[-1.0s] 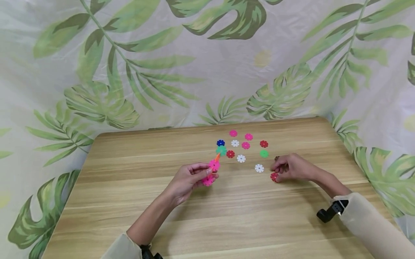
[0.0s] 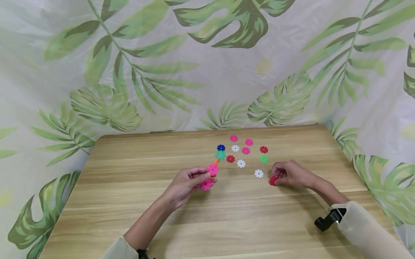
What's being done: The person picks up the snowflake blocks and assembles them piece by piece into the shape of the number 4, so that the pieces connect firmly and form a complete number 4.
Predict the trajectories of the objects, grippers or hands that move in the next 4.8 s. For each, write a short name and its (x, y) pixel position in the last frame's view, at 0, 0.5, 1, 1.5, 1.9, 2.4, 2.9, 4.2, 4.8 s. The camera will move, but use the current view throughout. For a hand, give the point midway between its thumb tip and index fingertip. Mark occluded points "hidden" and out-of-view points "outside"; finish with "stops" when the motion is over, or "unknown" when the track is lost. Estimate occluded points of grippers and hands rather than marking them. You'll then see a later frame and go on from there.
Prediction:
multicolored snowflake block assembly: (213, 169) (214, 170) (216, 172) (216, 173) (218, 174) (220, 175) (221, 175) (220, 175) (216, 175)
red snowflake block: (273, 181) (266, 173) (254, 166) (245, 157) (240, 155) (237, 156) (236, 157) (234, 156) (230, 155)
right hand: (265, 180) (258, 172) (247, 165) (239, 156) (234, 153) (232, 154) (230, 155) (234, 155) (244, 162)

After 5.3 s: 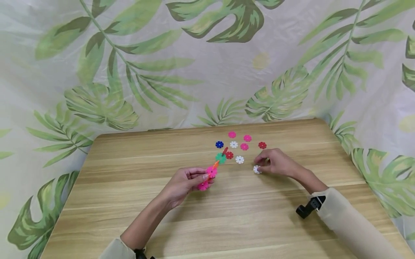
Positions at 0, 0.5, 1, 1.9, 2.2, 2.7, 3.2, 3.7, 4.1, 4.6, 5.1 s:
white snowflake block: (257, 170) (257, 170) (258, 170) (250, 155) (247, 148) (241, 146) (237, 147) (236, 148) (237, 149) (237, 147) (228, 142)
right hand: (248, 166) (248, 169) (249, 170) (243, 153) (241, 146) (235, 144) (232, 145) (230, 146) (230, 148) (230, 142) (232, 145)

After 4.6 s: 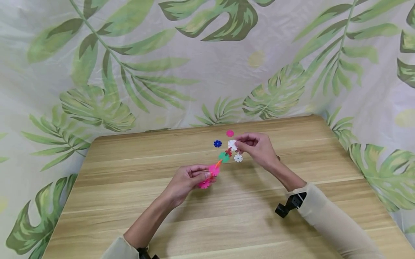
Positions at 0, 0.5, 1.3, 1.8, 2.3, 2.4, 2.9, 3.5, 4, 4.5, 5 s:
multicolored snowflake block assembly: (214, 170) (210, 167) (208, 164) (206, 161) (205, 161) (205, 161) (206, 160) (207, 159) (210, 162) stops
red snowflake block: (228, 151) (221, 147) (216, 141) (211, 139) (208, 138) (208, 138) (207, 136) (207, 136) (211, 138) stops
white snowflake block: (233, 145) (225, 141) (219, 134) (213, 132) (209, 130) (209, 130) (207, 129) (207, 129) (211, 131) stops
white snowflake block: (238, 158) (238, 158) (238, 158) (238, 157) (237, 158) (236, 160) (228, 166) (219, 171) stops
left hand: (204, 170) (200, 170) (199, 167) (197, 165) (197, 165) (197, 164) (197, 163) (199, 163) (202, 166) stops
right hand: (227, 141) (230, 144) (230, 158) (230, 159) (231, 158) (230, 159) (222, 165) (214, 171) stops

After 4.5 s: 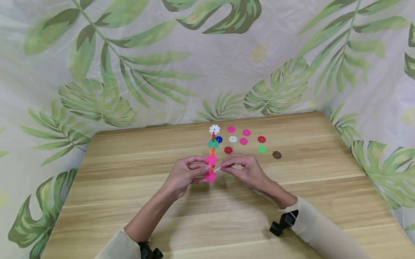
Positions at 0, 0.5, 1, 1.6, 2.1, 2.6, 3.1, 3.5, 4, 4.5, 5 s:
multicolored snowflake block assembly: (212, 159) (213, 157) (212, 154) (214, 153) (215, 151) (216, 152) (214, 151) (211, 153) (208, 154) stops
red snowflake block: (214, 136) (214, 134) (210, 131) (211, 131) (211, 128) (212, 129) (210, 129) (208, 130) (205, 131) stops
white snowflake block: (215, 129) (214, 126) (209, 124) (210, 123) (209, 121) (210, 121) (210, 121) (208, 123) (204, 124) stops
white snowflake block: (217, 170) (219, 168) (219, 163) (221, 163) (223, 161) (223, 162) (222, 161) (218, 163) (215, 164) stops
left hand: (203, 164) (203, 162) (204, 160) (206, 159) (208, 157) (209, 157) (207, 157) (203, 158) (200, 160) stops
right hand: (214, 169) (215, 166) (213, 168) (216, 166) (218, 163) (219, 164) (218, 163) (226, 161) (245, 156) (259, 157) (267, 156)

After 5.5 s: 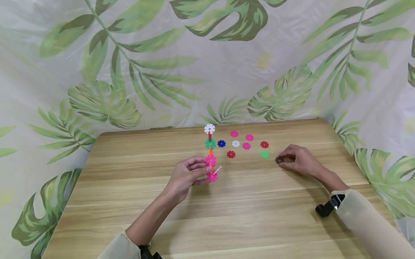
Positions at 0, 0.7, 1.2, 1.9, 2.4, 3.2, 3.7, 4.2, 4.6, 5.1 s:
red snowflake block: (210, 136) (212, 137) (213, 137) (213, 136) (216, 136) (216, 136) (217, 136) (220, 136) (219, 136) (216, 135)
white snowflake block: (209, 129) (212, 129) (214, 129) (213, 128) (215, 128) (216, 128) (217, 128) (220, 128) (220, 127) (217, 127)
brown snowflake block: (279, 160) (279, 161) (276, 162) (259, 163) (246, 165) (234, 165) (231, 165) (231, 165) (231, 165) (228, 165)
right hand: (271, 161) (272, 161) (269, 160) (252, 162) (241, 163) (227, 162) (224, 163) (223, 164) (228, 158) (237, 155)

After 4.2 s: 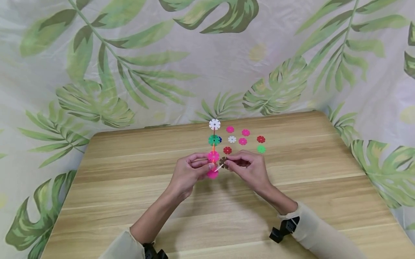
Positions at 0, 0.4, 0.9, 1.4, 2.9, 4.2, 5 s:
multicolored snowflake block assembly: (213, 156) (213, 156) (210, 156) (208, 156) (205, 157) (207, 157) (209, 156)
red snowflake block: (215, 132) (213, 132) (210, 132) (208, 132) (205, 133) (207, 132) (209, 132)
white snowflake block: (215, 124) (214, 124) (211, 124) (209, 124) (206, 125) (207, 124) (210, 124)
light green snowflake block: (261, 149) (261, 149) (261, 149) (261, 149) (260, 149) (259, 150) (243, 152)
left hand: (206, 160) (205, 160) (201, 161) (200, 161) (196, 161) (198, 161) (200, 161)
right hand: (218, 161) (223, 155) (232, 152) (244, 150) (253, 150) (252, 149) (238, 152)

